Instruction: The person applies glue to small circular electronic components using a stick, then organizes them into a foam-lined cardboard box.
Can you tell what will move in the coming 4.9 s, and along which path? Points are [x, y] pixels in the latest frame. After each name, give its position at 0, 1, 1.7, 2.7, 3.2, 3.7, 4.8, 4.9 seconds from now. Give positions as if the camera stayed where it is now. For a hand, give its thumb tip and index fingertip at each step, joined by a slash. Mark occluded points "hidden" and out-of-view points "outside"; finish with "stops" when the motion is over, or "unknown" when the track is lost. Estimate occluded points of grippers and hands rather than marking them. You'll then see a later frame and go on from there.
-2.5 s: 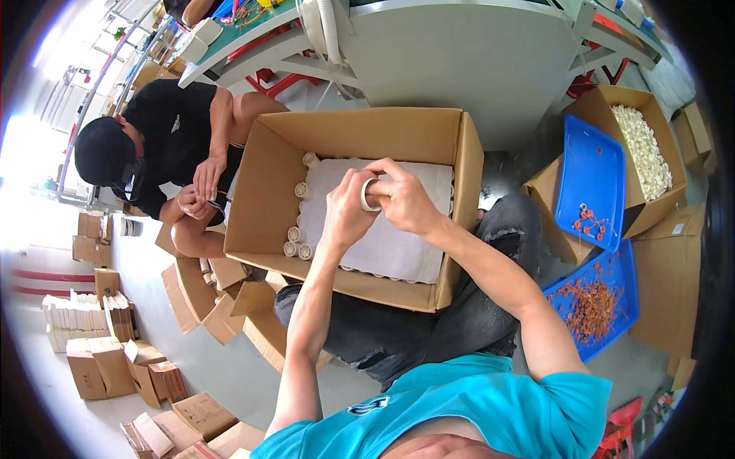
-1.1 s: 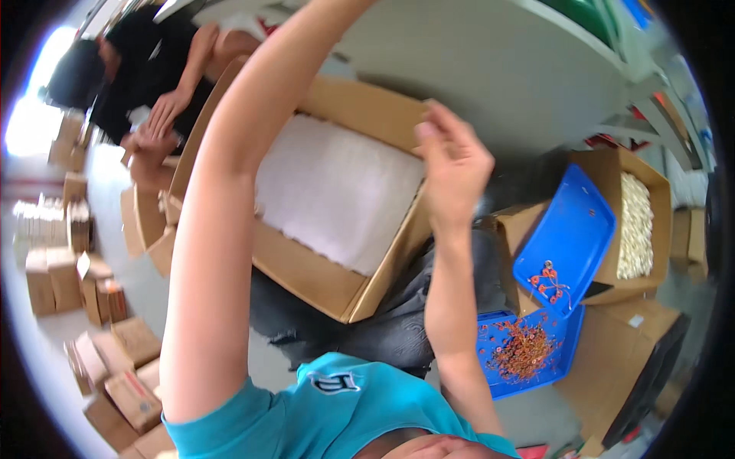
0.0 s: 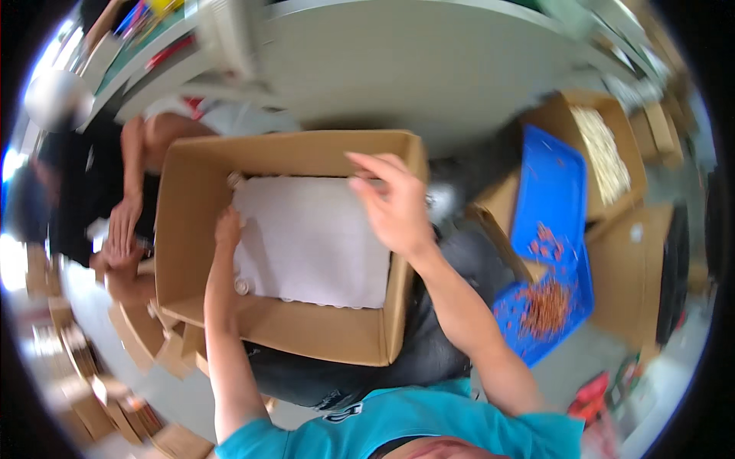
white cup-shaped lamp housing: [238, 218] [335, 279] [238, 300] [246, 262] [280, 272] [287, 277] [281, 272] [281, 271]
small round red component with wire leads: hidden hidden [282, 237] [277, 263] hidden hidden hidden hidden
left hand: [224, 232]/[220, 219] [360, 286]/[351, 262] [267, 307]/[266, 265] [269, 247]/[229, 237] [293, 256]/[273, 236] [303, 259]/[284, 243] [291, 257]/[275, 242] [292, 257]/[276, 242]
right hand: [343, 186]/[338, 158] [559, 197]/[562, 191] [310, 232]/[291, 220] [305, 254]/[290, 249] [288, 273]/[277, 265] [295, 275]/[284, 268] [280, 268]/[271, 261] [280, 267]/[272, 260]

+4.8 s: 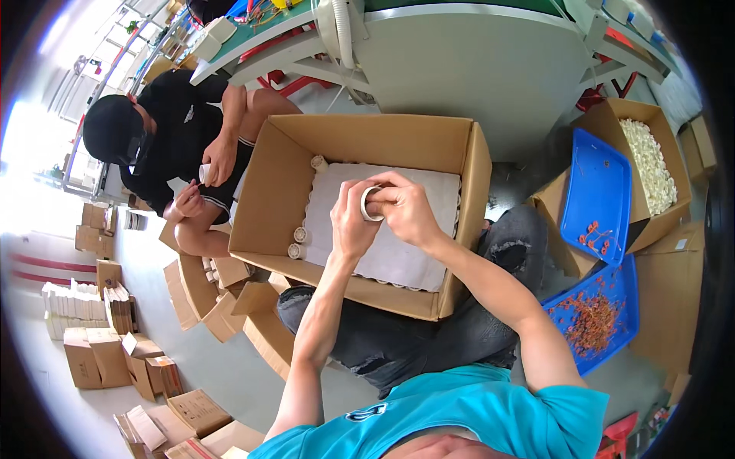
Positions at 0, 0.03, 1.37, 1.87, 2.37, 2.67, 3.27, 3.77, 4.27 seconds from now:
white cup-shaped lamp housing: [373, 203] [373, 202] hidden hidden hidden outside outside outside hidden
white cup-shaped lamp housing: [301, 234] [301, 234] [301, 234] [301, 234] [314, 229] [326, 225] [376, 208] [342, 199] [348, 182]
small round red component with wire leads: hidden hidden hidden hidden [630, 220] [584, 166] [473, 165] [370, 173] [377, 184]
right hand: [372, 205]/[366, 198] [372, 204]/[367, 197] [618, 228]/[624, 218] [602, 229]/[605, 229] [644, 225]/[647, 221] [606, 179]/[606, 171] [392, 174]/[386, 166] [395, 168]/[392, 159] [408, 177]/[406, 166]

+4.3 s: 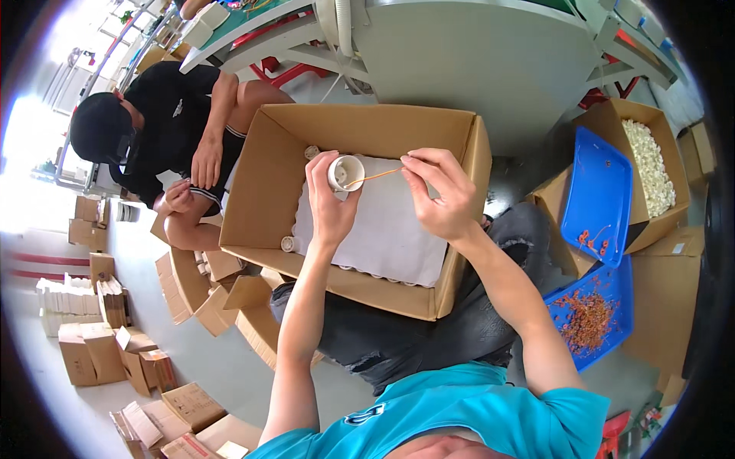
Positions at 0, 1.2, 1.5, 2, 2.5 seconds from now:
white cup-shaped lamp housing: [346, 173] [376, 189] [377, 193] stops
left hand: [360, 181]/[338, 154] [384, 196]/[377, 169] [387, 196]/[381, 173] stops
right hand: [410, 169]/[408, 158] [382, 196]/[378, 184] [383, 199]/[378, 189] stops

